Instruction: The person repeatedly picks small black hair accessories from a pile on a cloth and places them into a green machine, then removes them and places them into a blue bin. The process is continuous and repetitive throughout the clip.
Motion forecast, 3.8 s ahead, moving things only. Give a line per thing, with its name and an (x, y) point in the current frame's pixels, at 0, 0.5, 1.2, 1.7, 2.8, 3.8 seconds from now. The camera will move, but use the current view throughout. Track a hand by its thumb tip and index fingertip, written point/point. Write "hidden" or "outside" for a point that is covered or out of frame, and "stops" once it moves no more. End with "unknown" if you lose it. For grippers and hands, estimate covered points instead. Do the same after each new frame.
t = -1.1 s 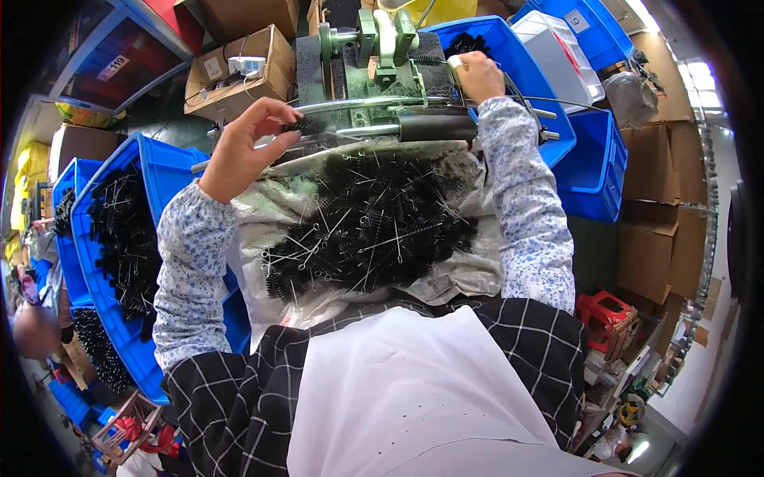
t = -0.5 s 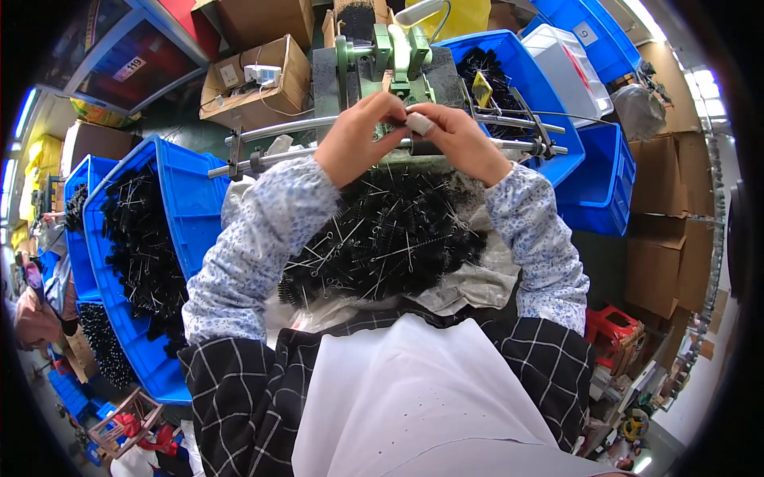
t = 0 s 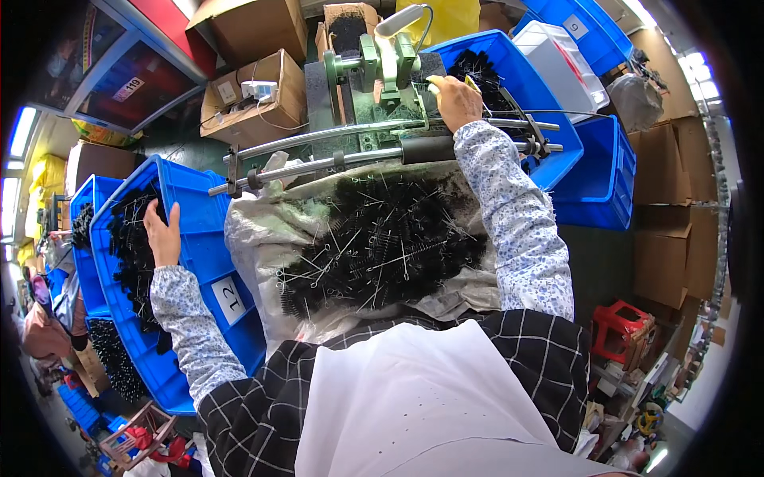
small black wire-stem brush: (424, 87) (418, 82) (388, 88) hidden hidden hidden
sliding machine carriage with black grip: (430, 149) (430, 148) (378, 155) (442, 145) (441, 136) (448, 135)
left hand: (175, 205)/(157, 197) (185, 221)/(166, 217) (185, 221)/(168, 217) (194, 219)/(175, 214) (193, 222)/(180, 220) (194, 221)/(178, 219)
right hand: (437, 88)/(431, 79) (436, 86)/(425, 77) (403, 96)/(407, 85) (454, 95)/(454, 78) (455, 92)/(455, 76) (466, 83)/(456, 75)

